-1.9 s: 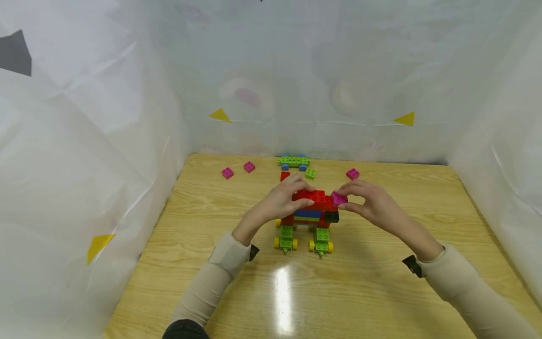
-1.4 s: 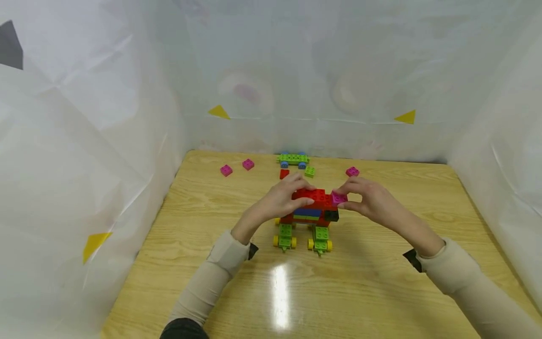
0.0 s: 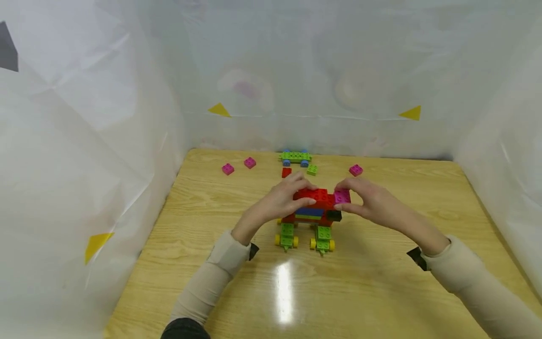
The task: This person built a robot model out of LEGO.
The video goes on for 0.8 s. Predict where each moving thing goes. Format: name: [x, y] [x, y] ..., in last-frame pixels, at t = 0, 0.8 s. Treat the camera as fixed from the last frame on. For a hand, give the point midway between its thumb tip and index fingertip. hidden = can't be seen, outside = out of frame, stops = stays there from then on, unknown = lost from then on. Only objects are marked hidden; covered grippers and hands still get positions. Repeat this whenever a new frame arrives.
right hand: [341, 198] [358, 167]

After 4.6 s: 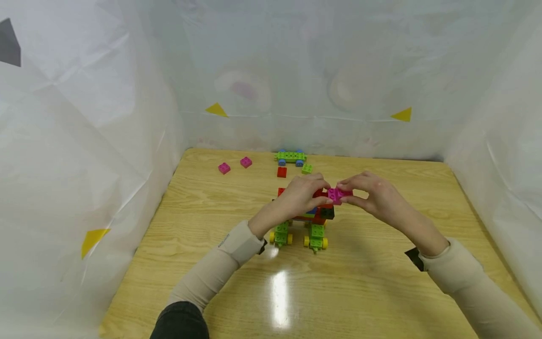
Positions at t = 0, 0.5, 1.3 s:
left hand: [333, 197] [334, 197] [275, 171]
right hand: [344, 196] [342, 196] [310, 194]

